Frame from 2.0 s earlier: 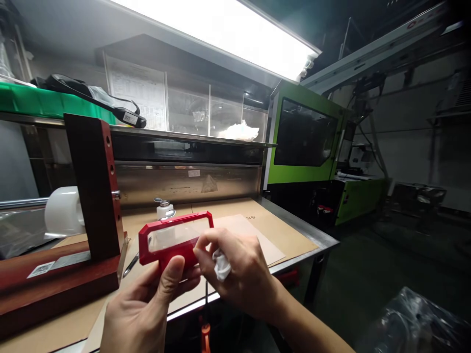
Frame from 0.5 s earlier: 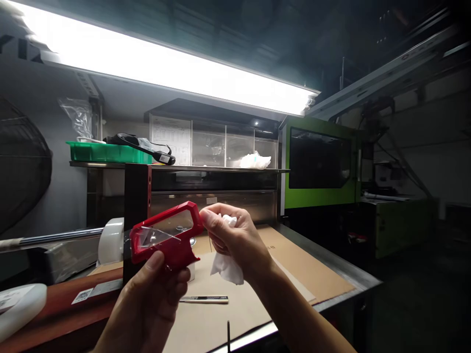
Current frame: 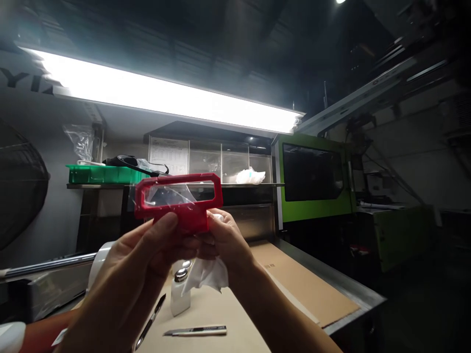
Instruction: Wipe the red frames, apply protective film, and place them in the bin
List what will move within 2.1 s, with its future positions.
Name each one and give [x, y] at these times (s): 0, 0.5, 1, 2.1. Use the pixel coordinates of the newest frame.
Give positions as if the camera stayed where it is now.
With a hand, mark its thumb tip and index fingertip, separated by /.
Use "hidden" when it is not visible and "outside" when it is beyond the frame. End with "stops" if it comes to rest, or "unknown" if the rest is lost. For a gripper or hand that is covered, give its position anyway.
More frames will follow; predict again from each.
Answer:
red plastic frame with clear window: [180, 203] [189, 129] [185, 124] [166, 173]
white wiping cloth: [208, 267] [216, 215] [215, 215] [228, 220]
left hand: [183, 217]/[190, 217] [192, 141]/[201, 142] [193, 139]/[204, 144] [169, 186]/[180, 196]
right hand: [197, 210]/[205, 228] [210, 146]/[221, 184] [203, 144]/[220, 179] [211, 204]/[212, 162]

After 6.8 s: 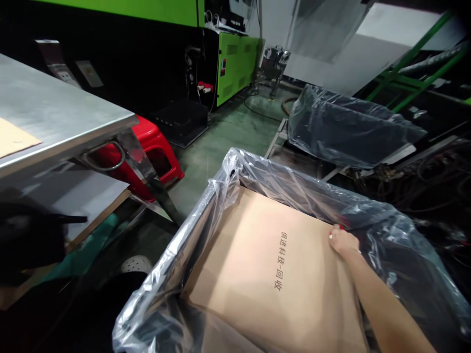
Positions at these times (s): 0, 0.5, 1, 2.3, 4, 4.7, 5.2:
red plastic frame with clear window: [342, 227] outside hidden hidden hidden hidden hidden
white wiping cloth: [331, 236] outside hidden hidden hidden hidden hidden
right hand: [329, 235]/[333, 232] outside/[201, 350] unknown

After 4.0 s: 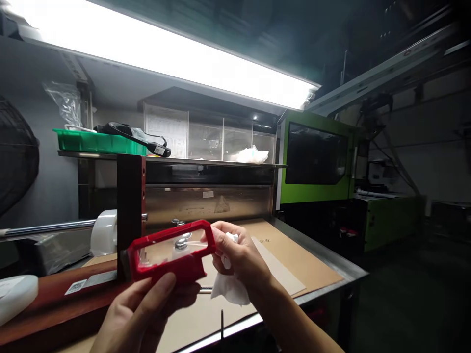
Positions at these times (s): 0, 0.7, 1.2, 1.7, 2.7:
red plastic frame with clear window: [173, 255] [196, 87] [200, 82] [177, 180] [187, 229]
white wiping cloth: [230, 279] [232, 185] [242, 181] [239, 235] [229, 274]
right hand: [207, 229]/[208, 243] [223, 109]/[228, 141] [224, 105]/[230, 140] [206, 200]/[202, 205] [208, 229]/[206, 242]

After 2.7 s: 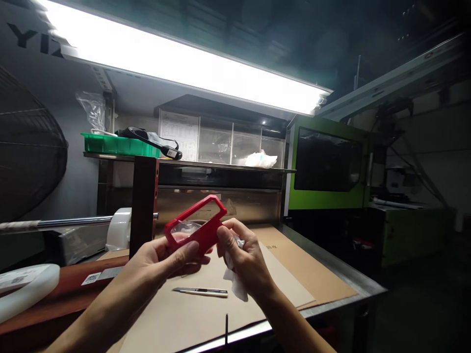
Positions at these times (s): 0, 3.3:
red plastic frame with clear window: [197, 227] [229, 89]
white wiping cloth: [236, 275] [237, 189]
right hand: [217, 229]/[214, 242] [247, 121]/[231, 137]

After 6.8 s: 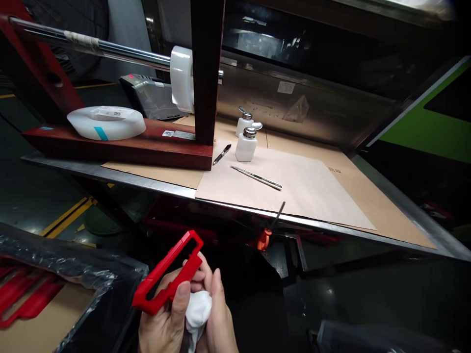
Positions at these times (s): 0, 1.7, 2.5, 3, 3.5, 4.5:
white wiping cloth: [197, 312] [260, 129] [254, 130] [256, 132] [364, 50] hidden
right hand: [216, 268]/[193, 256] [260, 136]/[259, 141] [255, 137]/[254, 140] [254, 136]/[252, 140] [363, 17]/outside unknown

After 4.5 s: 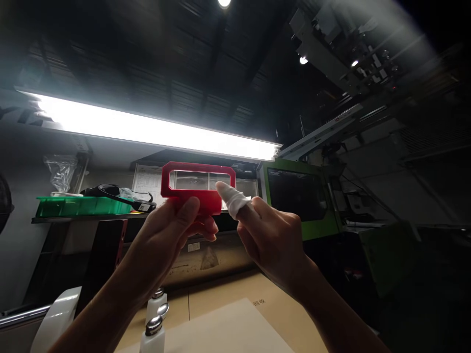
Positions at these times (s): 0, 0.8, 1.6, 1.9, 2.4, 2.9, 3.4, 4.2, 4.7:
red plastic frame with clear window: [198, 186] [199, 190] [193, 194] [193, 195] [191, 195] [191, 194] [195, 194] [192, 195] [188, 194]
white wiping cloth: [233, 200] [206, 195] [232, 188] [215, 198] [218, 198] [245, 234] [242, 240] [240, 231] [224, 207]
left hand: [201, 200]/[213, 207] [202, 207]/[209, 222] [195, 208]/[205, 216] [197, 206]/[208, 214] [195, 207]/[206, 216] [192, 205]/[204, 213] [194, 206]/[209, 212] [192, 208]/[205, 215] [190, 208]/[200, 214]
right hand: [242, 214]/[220, 190] [216, 204]/[198, 189] [241, 203]/[220, 180] [232, 209]/[211, 194] [231, 209]/[213, 193] [234, 207]/[227, 204] [236, 208]/[215, 193] [242, 204]/[242, 212] [232, 221]/[214, 218]

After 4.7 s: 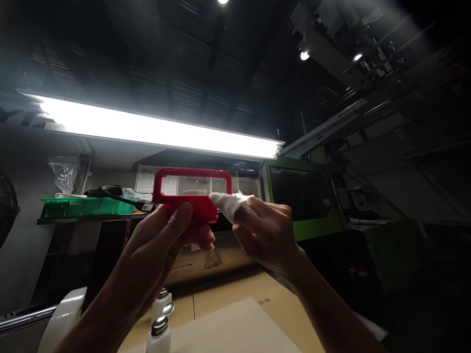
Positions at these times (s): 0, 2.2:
red plastic frame with clear window: [192, 192] outside
white wiping cloth: [230, 205] outside
left hand: [195, 206]/[205, 212] outside
right hand: [238, 219]/[220, 217] outside

